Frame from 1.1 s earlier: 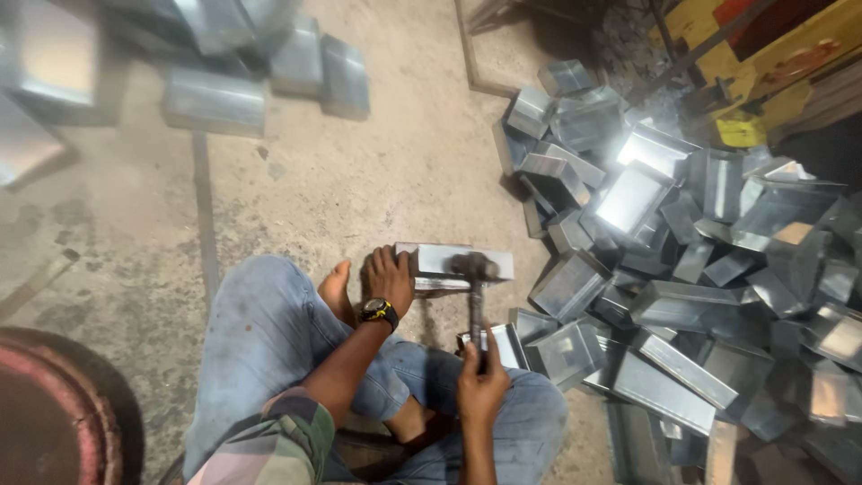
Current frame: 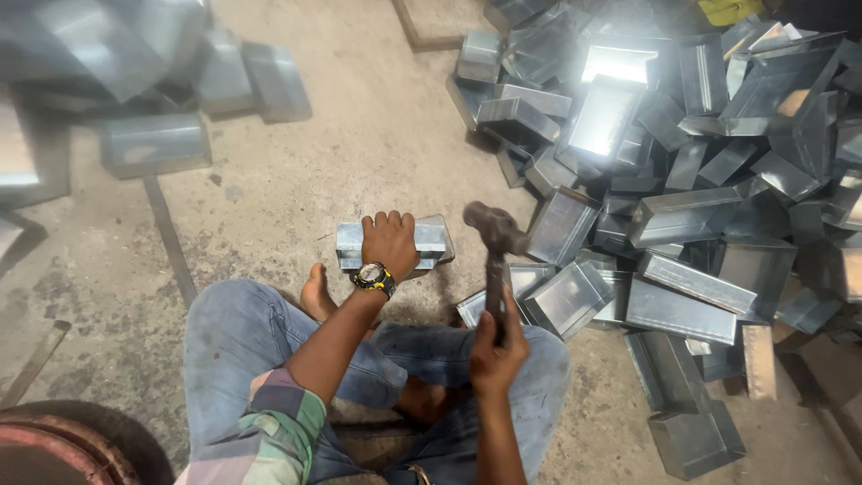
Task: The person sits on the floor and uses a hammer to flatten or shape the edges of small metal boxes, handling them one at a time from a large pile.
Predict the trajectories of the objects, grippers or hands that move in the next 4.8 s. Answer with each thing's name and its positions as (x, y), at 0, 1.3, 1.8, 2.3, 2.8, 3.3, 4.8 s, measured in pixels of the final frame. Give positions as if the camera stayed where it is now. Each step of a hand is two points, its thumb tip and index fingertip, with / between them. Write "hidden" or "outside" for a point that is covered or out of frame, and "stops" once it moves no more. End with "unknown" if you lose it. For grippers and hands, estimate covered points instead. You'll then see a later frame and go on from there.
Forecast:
dark metal hammer: (496, 267) (434, 262) (539, 251) (462, 262) (479, 261) (592, 268) (497, 272)
shiny rectangular sheet-metal box: (392, 244) (416, 239) (382, 234) (387, 237) (390, 241) (427, 242) (353, 176)
left hand: (408, 244)/(405, 230) (404, 232)/(399, 226) (402, 231)/(404, 219) (406, 231)/(408, 220) (341, 240)/(317, 211) (401, 258)/(386, 234) (329, 201)/(328, 210)
right hand: (483, 311)/(503, 286) (446, 314)/(456, 284) (512, 309)/(541, 279) (463, 306)/(475, 281) (475, 306)/(492, 282) (503, 306)/(566, 283) (482, 310)/(501, 286)

